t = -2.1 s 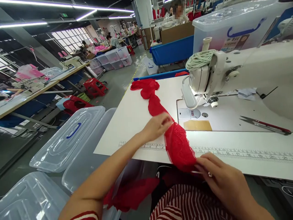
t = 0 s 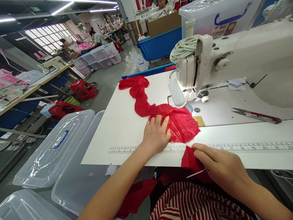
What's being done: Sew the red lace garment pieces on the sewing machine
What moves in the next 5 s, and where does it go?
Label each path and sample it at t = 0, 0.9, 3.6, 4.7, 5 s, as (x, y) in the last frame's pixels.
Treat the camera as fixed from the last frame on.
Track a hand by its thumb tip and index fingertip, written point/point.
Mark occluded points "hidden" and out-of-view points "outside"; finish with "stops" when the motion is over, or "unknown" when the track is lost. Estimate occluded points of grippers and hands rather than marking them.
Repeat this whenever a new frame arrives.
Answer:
red lace garment piece: (192, 163) (198, 166) (184, 149) (192, 143) (184, 152)
chain of red lace pieces: (169, 120) (168, 119) (145, 114) stops
thin curved metal wire: (196, 174) (205, 168) hidden hidden hidden
left hand: (168, 129)/(167, 117) (170, 132)/(182, 128) (163, 151)/(166, 152) (172, 150)/(172, 148) (177, 148)/(177, 155)
right hand: (208, 153)/(195, 154) (211, 152)/(199, 151) (245, 136)/(238, 130) (205, 134)/(199, 133) (183, 159)/(179, 150)

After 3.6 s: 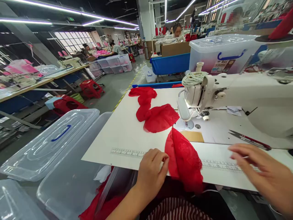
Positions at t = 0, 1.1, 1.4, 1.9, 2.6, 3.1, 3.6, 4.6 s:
red lace garment piece: (184, 159) (191, 156) (184, 161) (185, 163) (179, 162) (172, 165) (178, 175) (184, 171)
left hand: (165, 157)/(168, 159) (171, 160)/(172, 158) (178, 157)/(177, 164) (185, 163)/(181, 159) (149, 149)/(160, 149) (154, 156)/(152, 148) (157, 157)/(163, 150) (164, 147)/(167, 161)
right hand: (238, 155)/(233, 150) (204, 148)/(199, 147) (183, 167)/(180, 159) (187, 162)/(180, 161) (193, 145)/(183, 142) (182, 159)/(176, 150) (186, 163)/(181, 155) (186, 166)/(184, 151)

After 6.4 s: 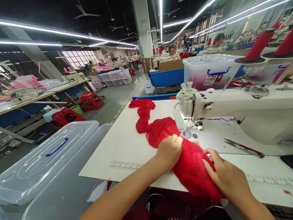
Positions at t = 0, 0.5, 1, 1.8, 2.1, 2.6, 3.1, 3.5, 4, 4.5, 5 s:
red lace garment piece: (196, 169) (198, 171) (198, 171) (189, 168) (190, 169) stops
chain of red lace pieces: (158, 129) (159, 127) (159, 125) stops
small white label: hidden hidden hidden hidden (203, 128) (185, 137) stops
left hand: (176, 144)/(177, 146) (184, 148)/(181, 133) (178, 139)/(181, 132) (175, 133)/(176, 128) (175, 134)/(176, 129) stops
right hand: (206, 160)/(204, 155) (192, 148)/(185, 146) (198, 148)/(187, 147) (209, 121)/(212, 117) (212, 134)/(204, 133) (199, 145)/(185, 140) (195, 141)/(185, 135) stops

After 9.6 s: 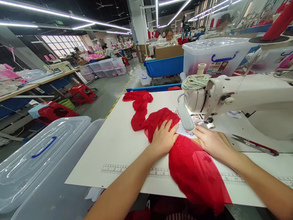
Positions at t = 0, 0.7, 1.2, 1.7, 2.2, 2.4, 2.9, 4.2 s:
right hand: (202, 134)/(188, 129) (204, 133)/(198, 130) (204, 132)/(201, 129) (188, 129)/(188, 127) (186, 132)/(188, 130) (184, 131)/(188, 130) (183, 130)/(187, 129) (190, 138)/(192, 138)

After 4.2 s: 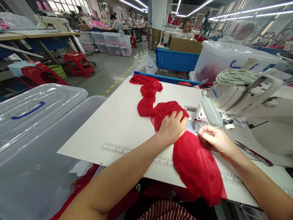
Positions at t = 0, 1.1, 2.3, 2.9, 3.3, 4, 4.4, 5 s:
red lace garment piece: (198, 167) (203, 172) (217, 184) (207, 175) (221, 184) (201, 170) (197, 166) (197, 166)
chain of red lace pieces: (164, 112) (175, 112) (181, 114) (181, 114) (181, 114) (175, 111) (170, 112) (167, 111)
red-handled thread snips: (255, 153) (247, 148) (234, 151) (218, 161) (210, 158) (231, 154) hidden hidden
left hand: (184, 127)/(184, 120) (189, 132)/(188, 140) (219, 150)/(222, 153) (210, 137)/(208, 143) unknown
right hand: (200, 134)/(200, 135) (252, 148)/(245, 144) (234, 146)/(221, 148) (247, 158)/(218, 157) (234, 155)/(207, 157) (240, 159)/(229, 153) (214, 136)/(207, 134) (198, 126)/(196, 126)

